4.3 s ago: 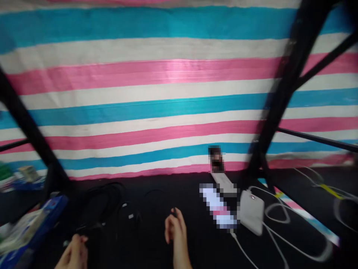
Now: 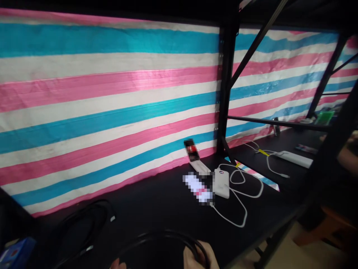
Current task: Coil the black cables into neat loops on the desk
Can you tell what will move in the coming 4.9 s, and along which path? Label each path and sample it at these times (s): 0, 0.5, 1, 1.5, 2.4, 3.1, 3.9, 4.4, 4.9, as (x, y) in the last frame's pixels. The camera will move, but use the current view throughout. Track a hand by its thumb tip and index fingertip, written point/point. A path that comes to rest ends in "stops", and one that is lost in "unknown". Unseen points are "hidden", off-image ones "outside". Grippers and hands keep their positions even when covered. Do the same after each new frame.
black cable: (83, 226) (83, 226) (83, 226) (83, 226) (83, 226) (83, 226) (70, 234) (78, 223) (131, 236)

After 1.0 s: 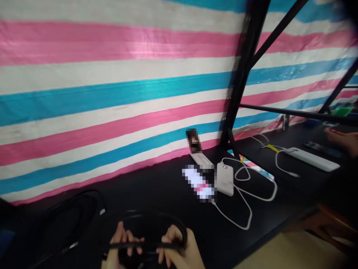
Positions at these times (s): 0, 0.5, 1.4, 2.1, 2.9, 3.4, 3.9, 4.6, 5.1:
black cable: hidden (142, 194) (138, 188) stops
black cable: (70, 220) (70, 220) (70, 220) (70, 220) (52, 230) (52, 226) (121, 234) (124, 218) (114, 222)

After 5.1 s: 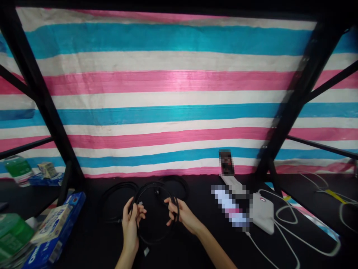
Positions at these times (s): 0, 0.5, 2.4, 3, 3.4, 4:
black cable: (155, 213) (167, 209) (165, 225) (173, 227) (175, 221) (166, 217)
left hand: (138, 203)/(134, 197) (148, 206)/(145, 201) unknown
right hand: (171, 202)/(165, 200) (185, 191)/(182, 198) (181, 197)/(177, 203) (182, 201)/(178, 191) (186, 194)/(183, 186) (182, 200)/(176, 194)

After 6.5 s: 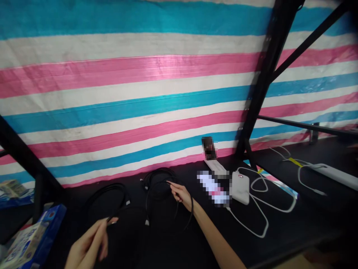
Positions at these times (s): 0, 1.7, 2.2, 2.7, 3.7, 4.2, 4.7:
black cable: (159, 213) (159, 235) (150, 245) (152, 234) (140, 227) (149, 225) (132, 222)
right hand: (171, 186)/(166, 182) (167, 214)/(159, 199) (167, 208)/(158, 196) (167, 200)/(162, 188) (183, 179)/(179, 177) (205, 170)/(204, 169) (187, 176)/(184, 174)

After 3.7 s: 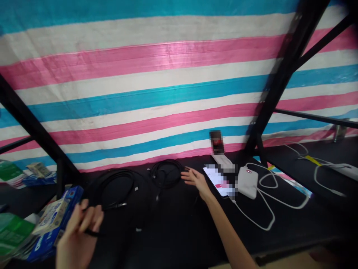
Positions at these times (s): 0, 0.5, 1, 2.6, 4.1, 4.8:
black cable: (148, 209) (156, 210) (140, 205) (159, 188) (169, 191) (172, 173)
right hand: (189, 171)/(185, 168) (212, 163)/(211, 162) (193, 168)/(191, 166) (174, 181)/(171, 177) (178, 185)/(177, 186) (184, 176)/(191, 185)

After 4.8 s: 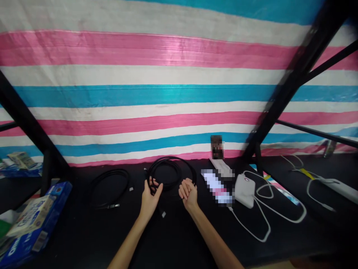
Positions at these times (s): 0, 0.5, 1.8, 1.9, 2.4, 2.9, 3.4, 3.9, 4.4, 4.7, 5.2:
black cable: (172, 176) (166, 171) (163, 208) (163, 210) (163, 213) (152, 187) (162, 178) (162, 177) (162, 175) (164, 170) (164, 175)
left hand: (163, 184)/(157, 181) (159, 184)/(158, 182) (154, 188)/(151, 192) (156, 190)/(151, 188) (155, 189)/(154, 188) (137, 178)/(139, 182) (159, 188)/(156, 186) (158, 187)/(154, 186) (160, 188)/(154, 185) (160, 184)/(153, 179) (144, 181)/(138, 175)
right hand: (184, 180)/(191, 189) (177, 178)/(178, 188) (171, 187)/(172, 179) (171, 188)/(172, 180) (173, 187)/(177, 190) (164, 194)/(163, 199) (178, 180)/(173, 185) (173, 182)/(169, 183) (174, 182)/(172, 184) (175, 176)/(173, 174) (175, 179)/(177, 179)

